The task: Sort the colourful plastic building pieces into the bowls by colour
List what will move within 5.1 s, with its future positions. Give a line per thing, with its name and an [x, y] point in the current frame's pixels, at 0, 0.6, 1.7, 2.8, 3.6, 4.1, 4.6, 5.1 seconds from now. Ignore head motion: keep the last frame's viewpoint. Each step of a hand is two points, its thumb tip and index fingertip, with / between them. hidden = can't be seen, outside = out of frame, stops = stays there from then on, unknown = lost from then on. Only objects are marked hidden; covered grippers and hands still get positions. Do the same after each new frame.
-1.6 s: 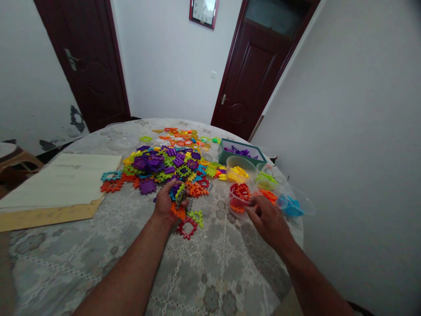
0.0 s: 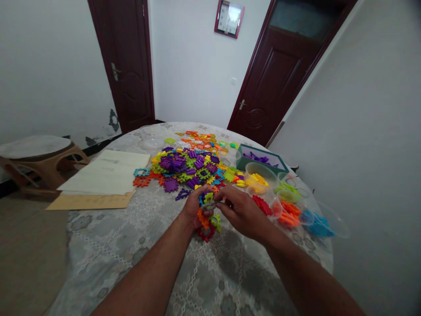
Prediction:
grey plastic ring piece: [210, 205] [231, 151] [229, 159] stops
lime green square piece: [209, 198] [205, 200] [262, 179] [282, 188] hidden hidden hidden hidden
purple plastic piece: hidden hidden [208, 199] [208, 201] [209, 200] [258, 151] hidden hidden
blue square frame piece: [201, 201] [198, 200] [207, 201] [206, 203] [206, 201] [206, 200] [212, 195] [242, 195]
right hand: [219, 203]/[216, 204] [236, 152]/[235, 149] [267, 179]/[265, 175] [284, 184]/[280, 182] [209, 212]/[205, 193] [260, 157]/[261, 146] [212, 204]/[209, 195] [241, 196]/[239, 190]

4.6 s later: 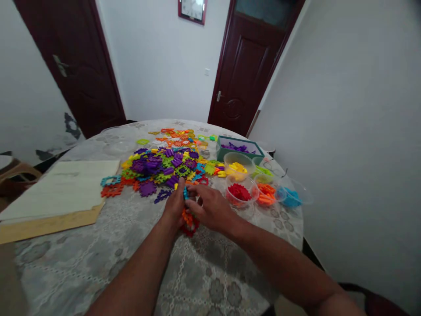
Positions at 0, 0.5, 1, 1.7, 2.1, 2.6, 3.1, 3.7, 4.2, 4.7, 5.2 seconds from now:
blue square frame piece: [186, 193] [216, 187] [294, 182] [296, 199] hidden hidden hidden hidden hidden hidden hidden
orange gear ring: [187, 218] [190, 218] [187, 213] [187, 213] [186, 209] [228, 193] [282, 187] [273, 193] hidden hidden hidden
right hand: [190, 201]/[186, 193] [219, 188]/[217, 182] [298, 182]/[295, 177] [247, 212]/[240, 205] [192, 218]/[186, 211] [235, 191]/[234, 184] [289, 187]/[286, 181] [223, 216]/[212, 204] [201, 186]/[198, 178] [199, 162]/[202, 160] [201, 167]/[205, 163]

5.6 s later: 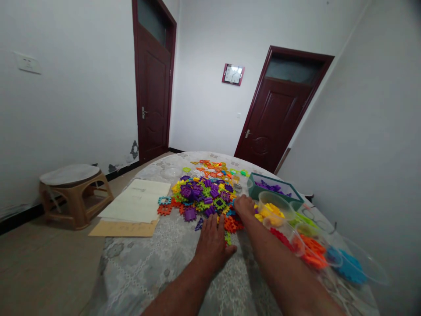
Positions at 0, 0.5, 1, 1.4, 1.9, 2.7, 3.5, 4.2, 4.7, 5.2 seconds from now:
lime green solid gear: hidden hidden hidden hidden hidden [238, 231] [250, 220] [278, 211] [318, 218] [318, 218]
blue toothed frame piece: hidden [230, 216] [232, 220] [238, 222] [234, 222] [231, 216] [243, 216] [240, 217] [247, 219] [249, 222]
blue gear ring: hidden hidden [226, 240] [228, 243] [227, 240] [223, 230] [229, 221] [221, 218] [225, 220] [229, 221]
left hand: [232, 247]/[224, 217] [229, 246]/[224, 217] [223, 244]/[229, 221] [228, 248]/[234, 226] [225, 240]/[233, 226] [221, 231]/[227, 220] [243, 228]/[238, 220] [236, 229]/[230, 219] [239, 233]/[234, 223] [241, 236]/[240, 226]

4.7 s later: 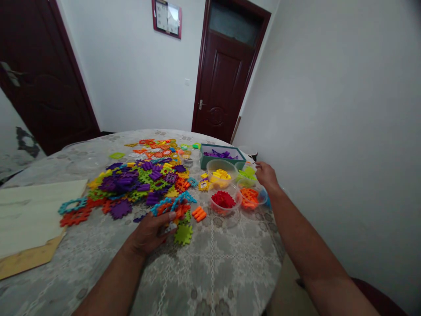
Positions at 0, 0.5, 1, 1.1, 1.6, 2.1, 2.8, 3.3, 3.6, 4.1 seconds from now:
blue toothed frame piece: [182, 198] [182, 201] [178, 203] [178, 203] [180, 214] [186, 204] [252, 177] [261, 203] [261, 203] hidden
orange solid gear: hidden hidden hidden hidden hidden [181, 217] [175, 208] [174, 207] [175, 208] [209, 200]
blue gear ring: [162, 205] [166, 206] [167, 209] [167, 209] [170, 214] [169, 209] [167, 204] stops
left hand: [178, 214]/[175, 204] [179, 216]/[182, 205] [181, 221]/[186, 212] [181, 223]/[186, 213] [181, 229]/[190, 214] [180, 219]/[185, 209] [182, 212]/[184, 200] [182, 213]/[186, 202] [180, 209]/[186, 204] [180, 206]/[184, 203]
right hand: [259, 169]/[255, 163] [214, 194]/[205, 186] [188, 206]/[181, 196] [189, 207]/[182, 197] [191, 214]/[185, 205] [195, 206]/[196, 197] [260, 182]/[257, 177] [268, 189]/[266, 184] [198, 220]/[192, 212] [216, 203]/[211, 193]

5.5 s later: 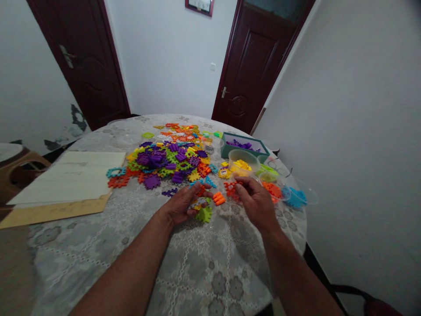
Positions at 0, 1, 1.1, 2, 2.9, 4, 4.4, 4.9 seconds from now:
orange toothed frame piece: [232, 190] [276, 189] [276, 189] hidden hidden hidden hidden hidden
dark orange toothed piece: [201, 192] [206, 195] [206, 198] [271, 186] [277, 187] hidden hidden hidden
blue gear ring: [196, 183] [206, 185] [207, 185] [203, 192] [230, 186] [280, 192] [301, 194] hidden
small grey toothed piece: hidden [199, 207] [198, 210] [198, 209] [199, 204] [208, 198] [211, 196] [221, 179]
yellow ridged piece: hidden [196, 214] [195, 217] [195, 216] [196, 210] [206, 199] [204, 196] [201, 192]
left hand: [202, 183]/[209, 188] [200, 182]/[208, 198] [201, 183]/[209, 197] [197, 179]/[214, 196] [202, 180]/[211, 195] [209, 192]/[209, 182] [211, 194]/[211, 184] [204, 197]/[208, 183]
right hand: [238, 186]/[235, 180] [208, 201]/[202, 191] [208, 200]/[203, 194] [278, 182]/[273, 180] [237, 184]/[232, 178] [287, 184]/[280, 179] [218, 204]/[215, 193] [228, 180]/[225, 181]

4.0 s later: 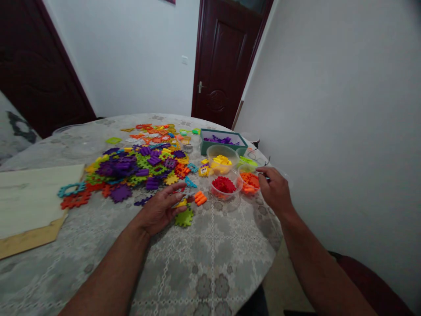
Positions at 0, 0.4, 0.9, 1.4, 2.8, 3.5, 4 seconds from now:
blue gear ring: [253, 185] [272, 184] hidden hidden hidden hidden hidden
small grey toothed piece: [184, 203] [187, 201] [196, 180] [194, 137] hidden hidden hidden
yellow ridged piece: [182, 204] [179, 201] [176, 198] [172, 188] hidden hidden hidden
lime green solid gear: [184, 218] [184, 218] [184, 218] [184, 218] [184, 218] [180, 206] [178, 208]
small blue triangular piece: [190, 183] [190, 183] [190, 183] [190, 183] [190, 183] [186, 184] [179, 191]
left hand: [185, 197]/[185, 185] [186, 199]/[188, 187] [179, 203]/[183, 187] [176, 190]/[175, 182] [151, 184]/[156, 184] [160, 202]/[166, 189] [172, 222]/[169, 196]
right hand: [261, 175]/[255, 171] [195, 208]/[190, 197] [203, 180]/[200, 182] [196, 138]/[193, 138] [180, 230]/[185, 195] [171, 212]/[179, 188] [173, 217]/[174, 197]

